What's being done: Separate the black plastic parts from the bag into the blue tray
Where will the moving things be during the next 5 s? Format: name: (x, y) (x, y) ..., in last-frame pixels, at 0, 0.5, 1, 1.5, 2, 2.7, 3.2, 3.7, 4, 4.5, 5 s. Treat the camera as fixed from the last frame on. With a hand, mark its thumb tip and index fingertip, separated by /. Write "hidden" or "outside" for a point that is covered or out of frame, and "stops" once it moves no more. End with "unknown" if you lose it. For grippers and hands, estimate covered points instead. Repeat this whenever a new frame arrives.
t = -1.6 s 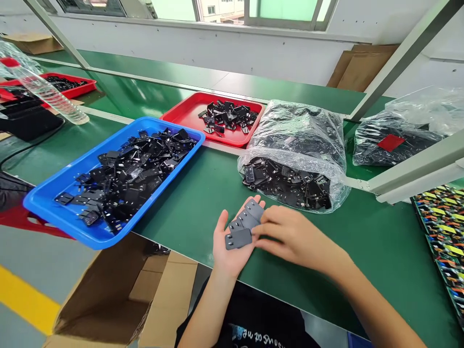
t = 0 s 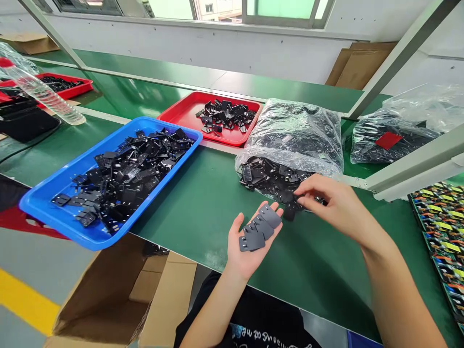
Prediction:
stack of black plastic parts: (260, 228) (249, 227) (250, 231) (250, 228) (241, 227) (242, 223) (247, 222) (244, 223) (247, 224) (238, 226) (239, 227)
flat black plastic plate: (289, 212) (289, 212) (289, 212) hidden hidden (267, 218) (244, 231) (243, 230) hidden hidden hidden
flat black plastic plate: hidden hidden hidden hidden hidden hidden (285, 203) (285, 207) (244, 220) (228, 226) (233, 228)
flat black plastic plate: hidden hidden (302, 198) (257, 224) hidden hidden hidden hidden hidden hidden hidden
left hand: (245, 214)/(264, 203) (232, 213)/(248, 197) (232, 216)/(246, 197) (238, 215)/(251, 200) (226, 214)/(238, 196) (227, 213)/(239, 197) (233, 213)/(243, 195) (230, 212)/(241, 196) (233, 211)/(246, 195) (218, 213)/(234, 197) (214, 214)/(235, 202)
right hand: (302, 199)/(296, 198) (295, 204)/(295, 209) (305, 196)/(308, 205) (274, 215)/(266, 216) (277, 219)/(273, 212) (268, 215)/(271, 225) (280, 208)/(277, 200) (289, 207)/(291, 209) (259, 231)/(257, 240) (270, 221)/(267, 220) (294, 195)/(290, 192)

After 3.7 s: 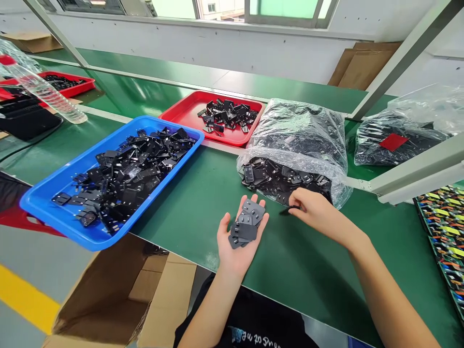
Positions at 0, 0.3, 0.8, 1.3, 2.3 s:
stack of black plastic parts: (246, 224) (249, 225) (240, 228) (241, 228) (255, 235)
flat black plastic plate: (288, 209) (246, 222) (230, 227) (235, 229) (245, 243)
left hand: (232, 214)/(243, 197) (235, 213)/(249, 196) (219, 214)/(237, 198) (216, 215)/(237, 203) (243, 221)/(256, 204)
right hand: (293, 209)/(295, 211) (262, 234)/(260, 243) (273, 224)/(270, 223) (297, 197)/(293, 194) (273, 207)/(280, 224)

